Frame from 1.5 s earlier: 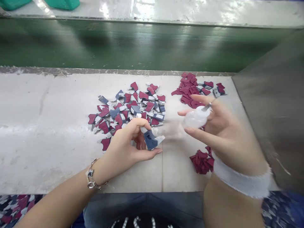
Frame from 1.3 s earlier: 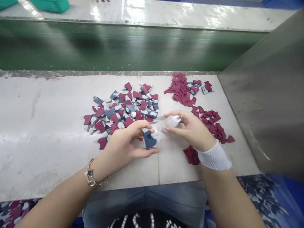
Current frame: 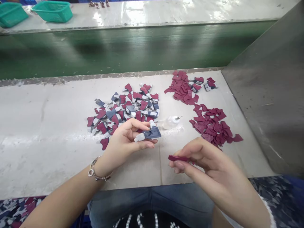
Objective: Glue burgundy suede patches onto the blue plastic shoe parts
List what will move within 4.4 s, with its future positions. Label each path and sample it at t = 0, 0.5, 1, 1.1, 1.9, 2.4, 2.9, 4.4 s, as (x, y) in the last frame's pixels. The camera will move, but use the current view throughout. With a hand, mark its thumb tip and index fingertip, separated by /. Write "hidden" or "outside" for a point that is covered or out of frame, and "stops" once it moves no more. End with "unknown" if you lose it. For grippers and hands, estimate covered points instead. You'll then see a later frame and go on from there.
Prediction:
blue and grey plastic shoe part: (151, 133) (151, 141) (152, 143) (152, 143) (150, 147) (151, 143) (152, 138) (160, 166)
burgundy suede patch: (178, 158) (159, 147) (156, 146) (156, 145) (155, 150) (151, 147) (151, 143) (162, 161)
left hand: (155, 146)/(148, 133) (152, 147)/(150, 141) (156, 152)/(149, 144) (156, 151)/(148, 143) (154, 159)/(149, 147) (154, 152)/(150, 145) (151, 150)/(146, 142) (161, 168)/(170, 153)
right hand: (176, 157)/(178, 157) (163, 146)/(169, 147) (158, 143)/(168, 140) (159, 144)/(170, 141) (161, 143)/(159, 141) (160, 144)/(157, 139) (157, 145)/(150, 134) (168, 156)/(160, 163)

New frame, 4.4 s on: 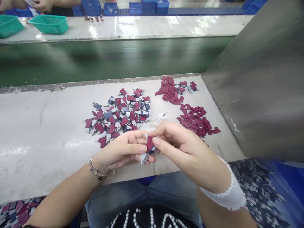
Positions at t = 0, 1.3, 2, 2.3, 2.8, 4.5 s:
large bunch of burgundy-patched shoe parts: (118, 116) (110, 119) outside hidden hidden hidden
small bunch of burgundy-patched shoe parts: hidden hidden outside outside (95, 92) hidden
left hand: (149, 149)/(157, 139) (106, 139)/(97, 108) outside outside (64, 102)/(64, 96) outside
right hand: (154, 139)/(148, 144) (115, 130)/(111, 107) outside (29, 204)/(7, 188) (120, 108)/(132, 96) unknown

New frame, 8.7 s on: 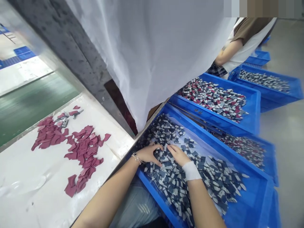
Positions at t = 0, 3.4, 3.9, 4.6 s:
first handful of blue shoe parts: (164, 156) outside outside hidden
right hand: (166, 149)/(165, 146) outside (170, 179)/(171, 173) (174, 179)/(175, 172)

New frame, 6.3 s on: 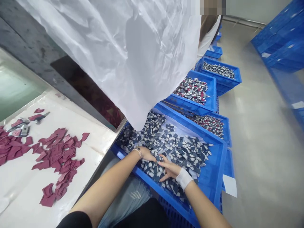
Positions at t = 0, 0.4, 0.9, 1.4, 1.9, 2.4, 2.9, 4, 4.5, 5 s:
second handful of blue shoe parts: (155, 166) (156, 165) (153, 168) (152, 162) (157, 156) (164, 159) outside hidden hidden hidden
right hand: (158, 160)/(156, 158) (156, 162)/(154, 159) (155, 162)/(151, 161) (151, 156)/(148, 153) (157, 151)/(154, 150) (163, 153)/(160, 151) outside unknown

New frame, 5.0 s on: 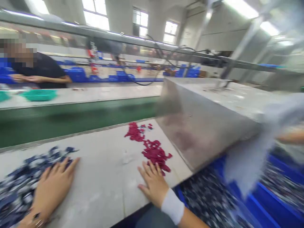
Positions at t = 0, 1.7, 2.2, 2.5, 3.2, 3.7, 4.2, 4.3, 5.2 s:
translucent glue bottle: (127, 158) (120, 149) (114, 154) (113, 154) (112, 153) (114, 157) stops
left hand: (74, 169)/(81, 160) (114, 172)/(107, 162) (112, 173)/(108, 159) (111, 173)/(107, 159) (111, 172)/(107, 157) (110, 172)/(107, 157) (107, 170)/(104, 157) stops
right hand: (136, 188)/(137, 168) (115, 157)/(118, 151) (109, 160)/(112, 158) (108, 160)/(112, 157) (109, 160)/(109, 156) (108, 162)/(114, 164) (110, 162)/(114, 165) (109, 161)/(113, 161) (111, 161)/(113, 160)

